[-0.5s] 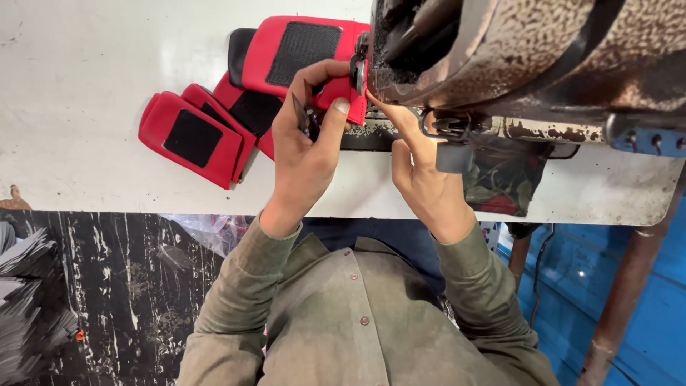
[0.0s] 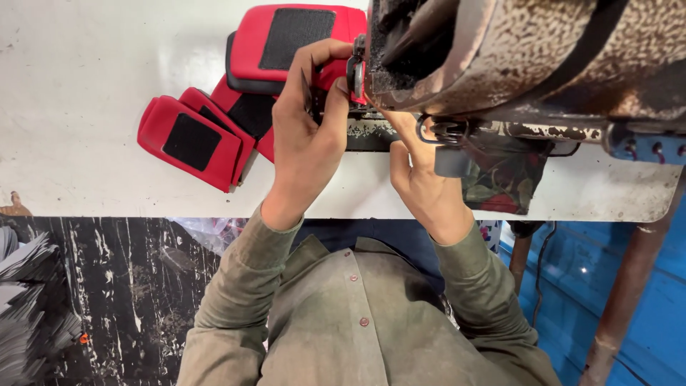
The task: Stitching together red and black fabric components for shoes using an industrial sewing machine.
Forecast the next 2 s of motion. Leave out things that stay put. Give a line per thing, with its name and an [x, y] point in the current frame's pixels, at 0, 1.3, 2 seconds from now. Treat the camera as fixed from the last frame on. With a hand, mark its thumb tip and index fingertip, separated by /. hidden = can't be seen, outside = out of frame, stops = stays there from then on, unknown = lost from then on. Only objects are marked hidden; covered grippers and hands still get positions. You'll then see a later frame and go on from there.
red fabric shoe piece with black patch: [299, 45] [381, 158] [404, 142]
left hand: [343, 82]/[348, 56] [355, 107]/[354, 84] [361, 102]/[354, 91]
right hand: [410, 141]/[380, 99] [423, 162]/[427, 138] [415, 171]/[426, 145]

